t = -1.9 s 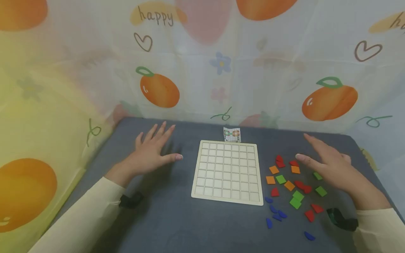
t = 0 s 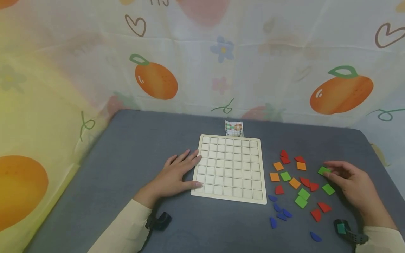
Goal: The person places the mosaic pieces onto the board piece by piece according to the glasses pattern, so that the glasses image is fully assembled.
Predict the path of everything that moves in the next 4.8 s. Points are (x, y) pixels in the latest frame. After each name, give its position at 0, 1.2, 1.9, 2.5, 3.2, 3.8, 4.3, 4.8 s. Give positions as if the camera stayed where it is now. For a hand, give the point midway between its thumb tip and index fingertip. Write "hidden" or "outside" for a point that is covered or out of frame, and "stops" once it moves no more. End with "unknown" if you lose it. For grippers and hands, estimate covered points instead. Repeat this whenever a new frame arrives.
green square tile: (324, 171) (295, 165) (243, 175) (220, 157) (212, 146) stops
right hand: (318, 168) (292, 163) (240, 173) (217, 156) (209, 142) (211, 144) (211, 142) (227, 139)

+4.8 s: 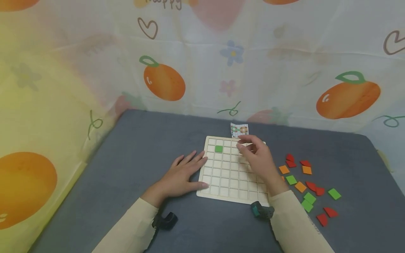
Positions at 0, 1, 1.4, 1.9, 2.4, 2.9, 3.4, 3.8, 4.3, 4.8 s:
red quarter-circle tile: (290, 157) (290, 157) (290, 157) (290, 157) (290, 157) (292, 155) (292, 152) (285, 150) (262, 156) (238, 156)
right hand: (234, 141) (291, 140) (298, 146) (287, 153) (285, 156) (286, 155) (286, 151) (280, 150) (259, 155) (235, 154)

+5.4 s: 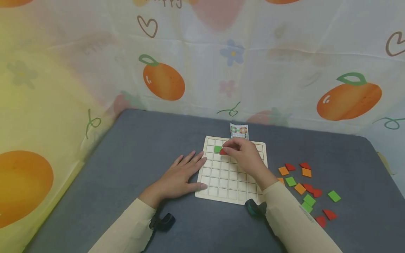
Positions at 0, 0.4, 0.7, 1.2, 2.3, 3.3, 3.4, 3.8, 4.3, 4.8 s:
red quarter-circle tile: (223, 152) (215, 149) (211, 149) stops
right hand: (219, 149) (212, 144) (209, 144) (206, 146) (208, 138) (255, 148) (262, 149) (292, 150) (290, 159) (285, 167)

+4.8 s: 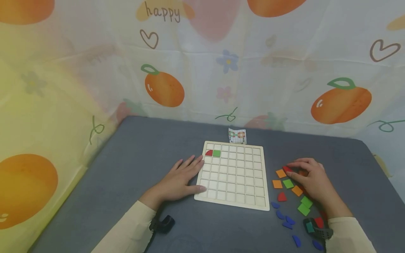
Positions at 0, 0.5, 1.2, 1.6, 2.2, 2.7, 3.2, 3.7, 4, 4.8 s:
red quarter-circle tile: (287, 169) (290, 169) (296, 160) (288, 158) (264, 153) (238, 149) (226, 150) (224, 152) stops
right hand: (282, 170) (283, 170) (289, 160) (281, 159) (256, 153) (231, 149) (222, 149) (219, 152) (220, 150) (228, 141)

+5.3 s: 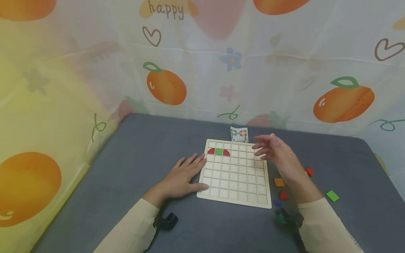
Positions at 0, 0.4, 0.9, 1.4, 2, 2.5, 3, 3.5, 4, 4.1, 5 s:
orange square tile: (283, 172) (283, 172) (283, 172) (283, 172) (283, 171) (286, 169) (284, 164) (264, 168) (238, 164) (234, 161) (213, 158)
right hand: (256, 138) (277, 147) (293, 152) (287, 161) (278, 172) (279, 171) (280, 163) (259, 167) (234, 163) (231, 160) (210, 155)

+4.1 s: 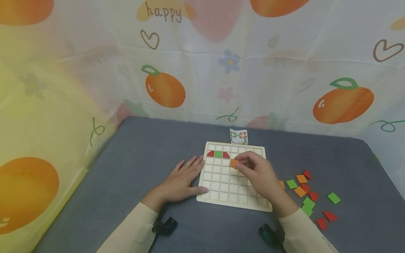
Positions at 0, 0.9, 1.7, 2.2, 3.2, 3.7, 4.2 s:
orange square tile: (234, 164) (213, 160) (211, 159) stops
right hand: (231, 163) (209, 157) (209, 157) (208, 157) (209, 150) (224, 142) (258, 138)

